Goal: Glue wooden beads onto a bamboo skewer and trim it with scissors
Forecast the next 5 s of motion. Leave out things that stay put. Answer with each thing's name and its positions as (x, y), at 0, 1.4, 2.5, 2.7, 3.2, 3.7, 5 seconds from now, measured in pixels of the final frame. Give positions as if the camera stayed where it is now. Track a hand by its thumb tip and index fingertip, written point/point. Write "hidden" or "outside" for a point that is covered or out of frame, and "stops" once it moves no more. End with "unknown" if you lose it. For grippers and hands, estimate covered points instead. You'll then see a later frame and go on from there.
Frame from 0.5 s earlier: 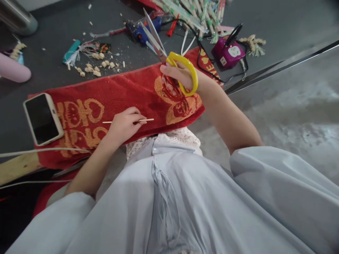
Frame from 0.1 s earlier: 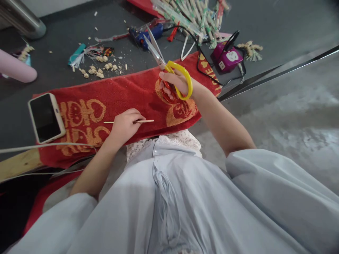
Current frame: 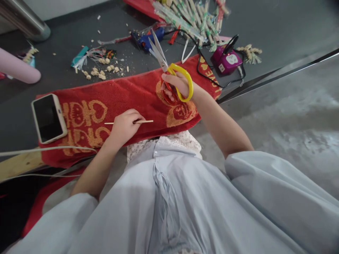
scissors with yellow and red handles: (167, 70) (168, 69) (171, 69) (171, 70) (172, 70) (173, 70) (189, 55)
thin bamboo skewer: (129, 122) (129, 120) (126, 110) (126, 111) (125, 121) (127, 124) (94, 54)
left hand: (139, 119)/(144, 120) (137, 120)/(143, 123) (135, 109)/(138, 111) (134, 109)/(138, 111) (134, 119)/(137, 121) (135, 123)/(137, 127) (115, 50)/(103, 54)
right hand: (161, 75)/(164, 88) (162, 77)/(168, 89) (163, 73)/(170, 89) (164, 77)/(170, 88) (164, 73)/(170, 90) (166, 74)/(169, 91) (182, 63)/(182, 79)

